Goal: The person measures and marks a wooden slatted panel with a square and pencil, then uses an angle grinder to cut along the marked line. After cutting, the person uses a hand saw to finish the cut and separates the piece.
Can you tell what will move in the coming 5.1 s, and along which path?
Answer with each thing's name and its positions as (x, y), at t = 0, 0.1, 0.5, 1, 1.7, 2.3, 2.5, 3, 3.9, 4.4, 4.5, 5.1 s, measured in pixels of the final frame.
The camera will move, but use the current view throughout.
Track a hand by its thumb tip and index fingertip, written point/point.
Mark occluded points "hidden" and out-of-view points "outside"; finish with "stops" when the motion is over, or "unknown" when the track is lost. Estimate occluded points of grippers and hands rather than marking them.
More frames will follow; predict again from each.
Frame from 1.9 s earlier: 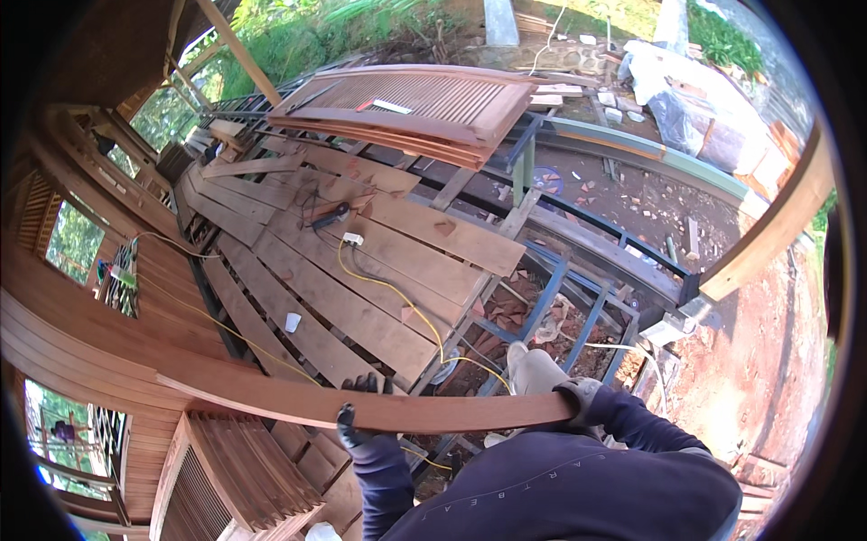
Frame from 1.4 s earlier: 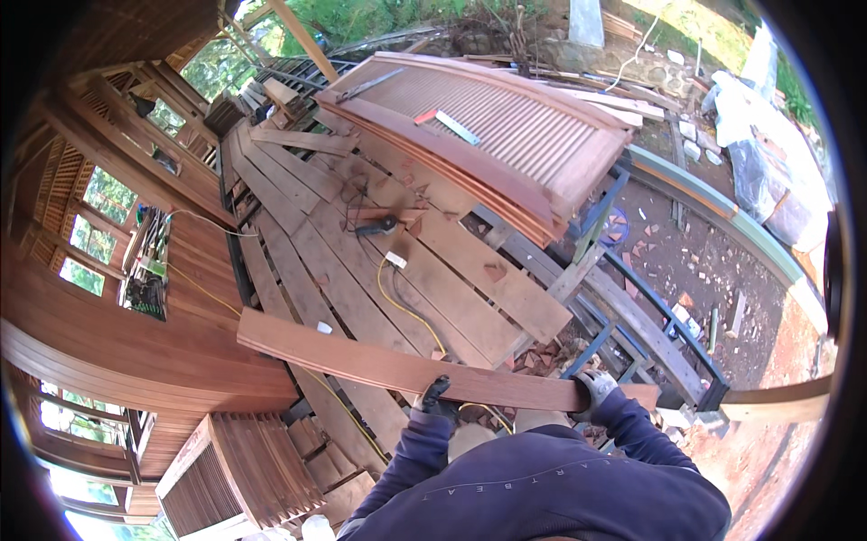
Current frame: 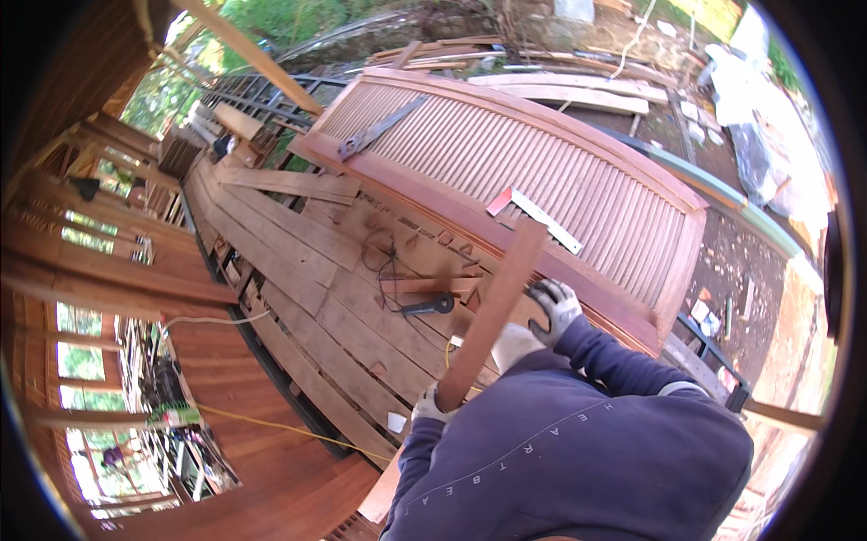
long reddish wooden plank: (467, 360) (450, 336) (387, 254) (446, 183) (456, 176) (452, 172) (449, 172) (487, 177) (457, 178) (505, 127) (498, 118) (451, 79)
steel try square with orange handle: (534, 212) (534, 212) (534, 212) (534, 212) (534, 212) (534, 212) (534, 212) (546, 229) (575, 255) (580, 115) (560, 81) (463, 3)
dark pencil: hidden hidden (509, 238) (512, 243) (504, 243) (515, 238) (510, 230) (515, 235) (558, 305) (604, 213) (598, 177) (558, 32)
left hand: (463, 401)/(438, 380) (445, 378)/(420, 358) (379, 287)/(358, 259) (412, 194)/(416, 172) (445, 185)/(452, 164) (499, 220)/(495, 211) (491, 193)/(497, 169) (484, 180)/(489, 164) (493, 186)/(495, 171) (471, 129)/(481, 129) (465, 126)/(476, 124) (458, 51)/(473, 47)
right hand: (534, 324)/(532, 291) (543, 291)/(547, 267) (522, 246)/(523, 244) (518, 254)/(523, 248) (518, 257)/(521, 246) (520, 247)/(520, 240) (507, 236)/(517, 241) (499, 231)/(512, 246) (535, 299)/(538, 306) (583, 192)/(590, 192) (576, 161)/(582, 159) (520, 35)/(532, 37)

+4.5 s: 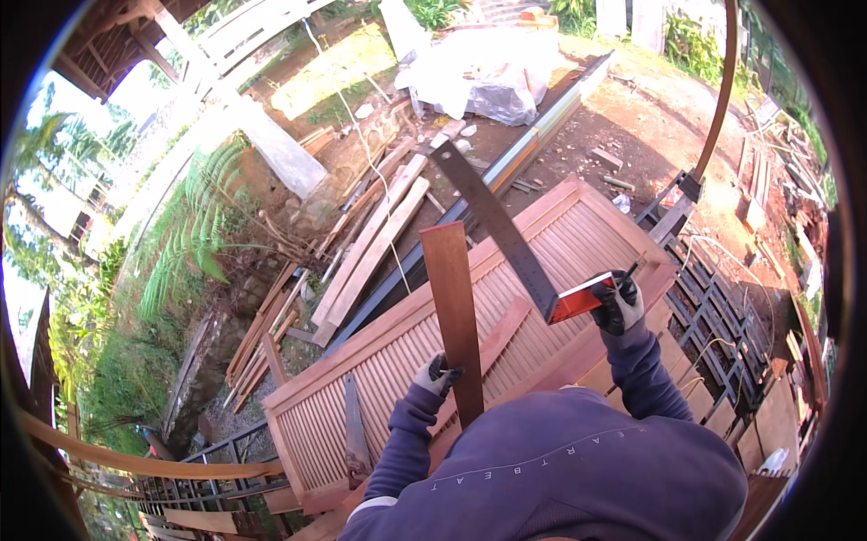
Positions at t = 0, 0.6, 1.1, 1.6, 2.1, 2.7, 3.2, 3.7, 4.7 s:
long reddish wooden plank: (458, 331) (458, 357) (450, 367) (444, 374) (442, 379) (440, 371) (437, 374) (436, 374) (424, 366)
steel try square with orange handle: (515, 250) (384, 272) (365, 274) (365, 259) (362, 258) (366, 257) (360, 257) (362, 260) (348, 271)
dark pencil: (629, 275) (551, 214) (558, 224) hidden hidden hidden hidden hidden (489, 239)
left hand: (458, 369)/(458, 357) (438, 328)/(439, 308) (427, 313)/(428, 299) (422, 311)/(418, 293) (416, 313)/(416, 293) (412, 309)/(411, 287) (409, 308)/(408, 289) (408, 311)/(407, 291) (393, 307)/(390, 295)
right hand: (604, 286)/(601, 279) (516, 252)/(519, 242) (510, 261)/(516, 248) (494, 294)/(478, 284) (478, 295)/(469, 298) (478, 300)/(474, 295) (467, 304)/(460, 302) (470, 308)/(462, 303) (518, 271)/(509, 231)

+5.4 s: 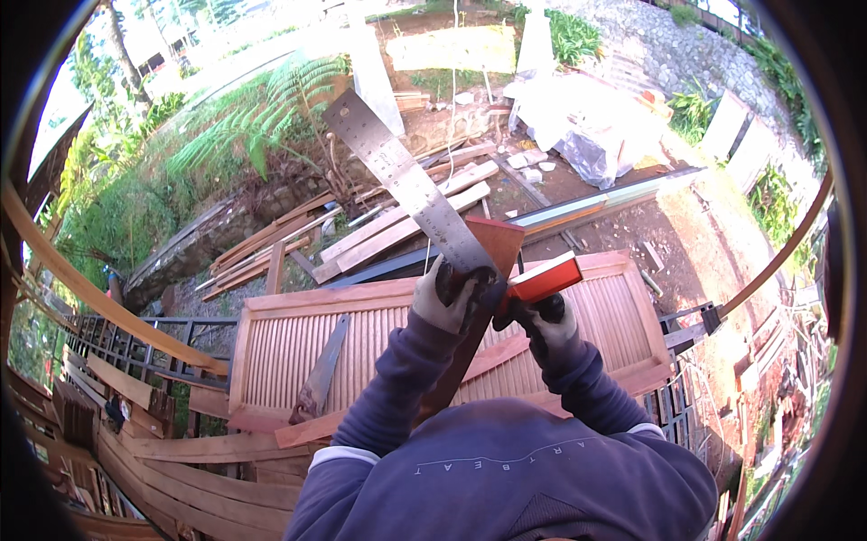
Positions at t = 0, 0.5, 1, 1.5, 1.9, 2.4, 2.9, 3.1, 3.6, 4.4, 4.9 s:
steel try square with orange handle: (435, 216) (442, 212) (445, 212) (448, 212) (453, 214) (445, 217) (447, 216) (445, 216) (449, 213) (446, 212) (435, 210)
dark pencil: (587, 267) (588, 283) (525, 286) (521, 282) (535, 305) (599, 294) (595, 295) (585, 251) (516, 270) (531, 302) (595, 230)
left hand: (470, 279)/(472, 262) (479, 282)/(485, 263) (481, 288)/(490, 261) (485, 289)/(490, 263) (496, 290)/(496, 257) (483, 289)/(481, 262) (485, 283)/(486, 263) (481, 280)/(482, 259) (486, 284)/(486, 255) (486, 281)/(491, 255) (474, 277)/(476, 256)
right hand: (523, 306)/(513, 288) (585, 325)/(580, 300) (526, 305)/(520, 272) (526, 308)/(515, 271) (534, 313)/(526, 279) (561, 278)/(568, 256) (575, 275)/(568, 254) (587, 293)/(581, 264) (519, 300)/(512, 267) (523, 310)/(524, 283) (588, 271)/(593, 241)

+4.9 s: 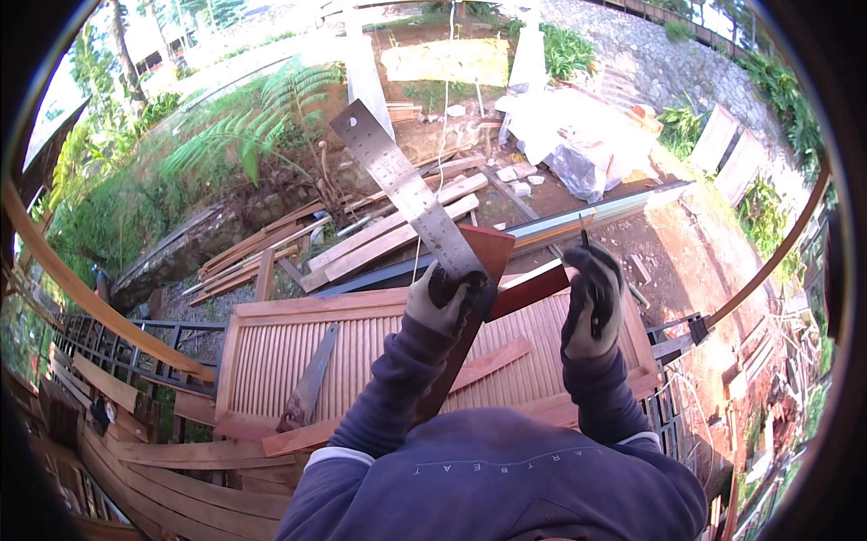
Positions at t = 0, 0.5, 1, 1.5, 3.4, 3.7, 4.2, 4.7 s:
long reddish wooden plank: (459, 342) (467, 341) (459, 342) (456, 341) (423, 355) (366, 381) (354, 470) (339, 467)
steel try square with orange handle: (429, 220) (437, 223) (425, 223) (422, 219) (587, 234) (509, 350) (485, 371) (485, 370)
dark pencil: (585, 241) (574, 241) (513, 314) (513, 309) hidden (551, 363) (527, 375) (516, 371)
left hand: (466, 287)/(469, 266) (469, 288)/(471, 266) (459, 287)/(461, 268) (458, 282)/(457, 264) (440, 296)/(435, 288) (397, 309)/(392, 306) (385, 406)/(380, 408) (368, 410)/(366, 409)
right hand: (578, 281)/(583, 251) (583, 276)/(581, 249) (526, 337)/(519, 316) (517, 327)/(515, 311) (618, 290)/(613, 282) (534, 376)/(533, 371) (512, 407)/(518, 391) (512, 424)/(523, 412)

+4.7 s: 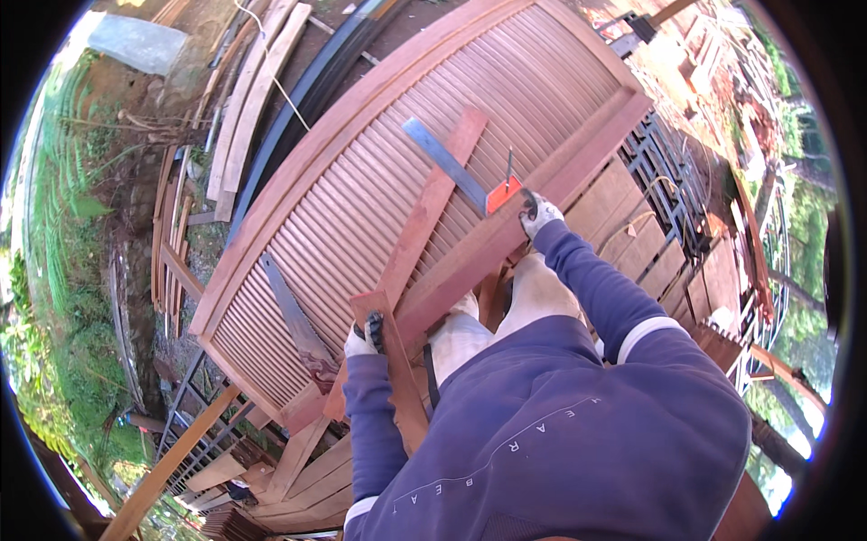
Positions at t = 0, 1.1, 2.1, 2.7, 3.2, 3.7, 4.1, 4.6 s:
long reddish wooden plank: (396, 368) (473, 374) (352, 261) (302, 388) stops
long reddish wooden plank: (400, 270) (400, 270) (400, 270) (391, 286) (443, 178) (469, 168) (450, 161) (421, 184)
steel try square with orange handle: (458, 176) (458, 176) (458, 176) (461, 172) (563, 99) outside outside (249, 62)
dark pencil: (509, 168) (509, 168) (505, 129) hidden hidden hidden hidden hidden
left hand: (372, 316)/(368, 312) (443, 303)/(433, 309) (406, 201)/(398, 203) (439, 223)/(412, 206) (483, 189)/(444, 160) (532, 139)/(515, 101) (488, 70)/(489, 60) (432, 84)/(421, 63)
right hand: (522, 215)/(525, 194) (603, 250)/(606, 247) (488, 184)/(473, 181) (510, 222)/(496, 209) (588, 199)/(579, 166) (638, 106)/(608, 70) (644, 98)/(657, 38) (608, 82)/(590, 80)

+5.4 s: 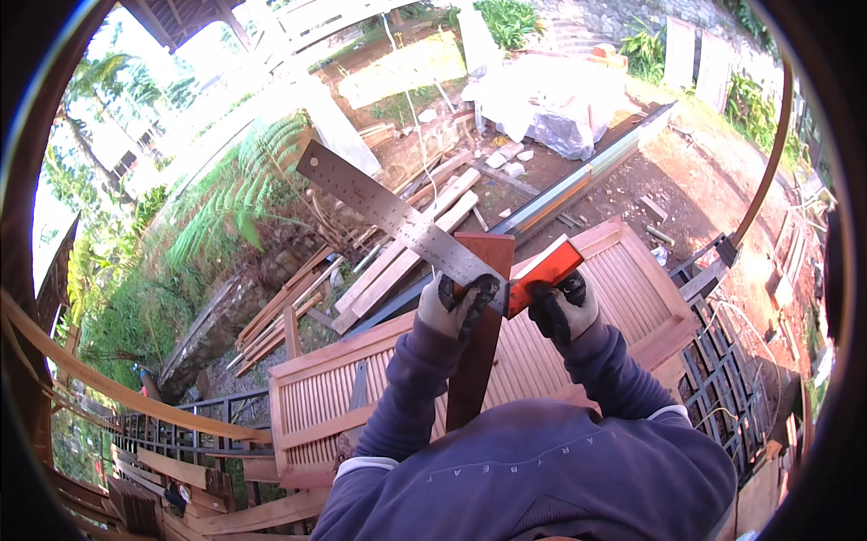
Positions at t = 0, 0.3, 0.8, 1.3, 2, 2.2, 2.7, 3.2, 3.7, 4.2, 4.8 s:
dark pencil: hidden hidden hidden hidden hidden (563, 316) (493, 275) (509, 295) (517, 303) (515, 306) (559, 244)
right hand: (542, 288)/(535, 287) (532, 293)/(527, 298) (534, 305)/(526, 304) (534, 307)/(524, 313) (578, 303)/(565, 290) (590, 294)/(567, 276) (524, 312)/(522, 281) (526, 317)/(517, 292) (522, 321)/(507, 289) (539, 335)/(526, 312) (557, 278)/(554, 255)

